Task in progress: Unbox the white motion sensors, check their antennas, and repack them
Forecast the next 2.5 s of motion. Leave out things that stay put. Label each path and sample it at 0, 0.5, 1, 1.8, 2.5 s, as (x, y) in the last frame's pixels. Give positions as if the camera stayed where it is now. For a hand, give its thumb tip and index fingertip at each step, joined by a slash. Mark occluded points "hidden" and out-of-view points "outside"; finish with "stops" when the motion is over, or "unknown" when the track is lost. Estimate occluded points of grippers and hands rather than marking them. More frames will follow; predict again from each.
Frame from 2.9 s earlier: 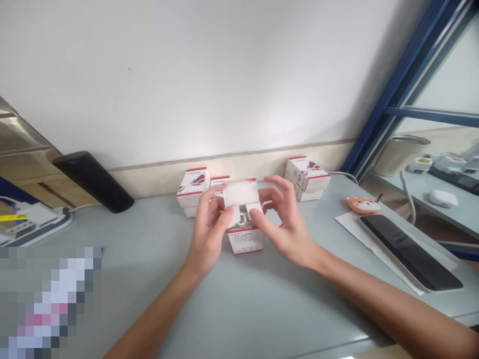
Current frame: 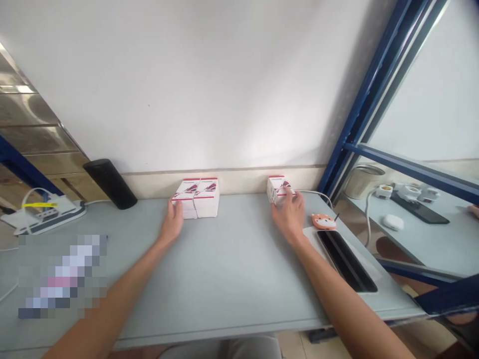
white and red sensor box: (280, 188) (281, 189) (260, 193) (242, 210) (237, 228)
left hand: (181, 200)/(180, 197) (181, 201)/(179, 199) (180, 201)/(177, 199) (196, 225)/(195, 217) (215, 241)/(218, 226)
right hand: (276, 204)/(285, 188) (275, 201)/(285, 188) (255, 208)/(261, 192) (258, 205)/(256, 215) (255, 212)/(262, 233)

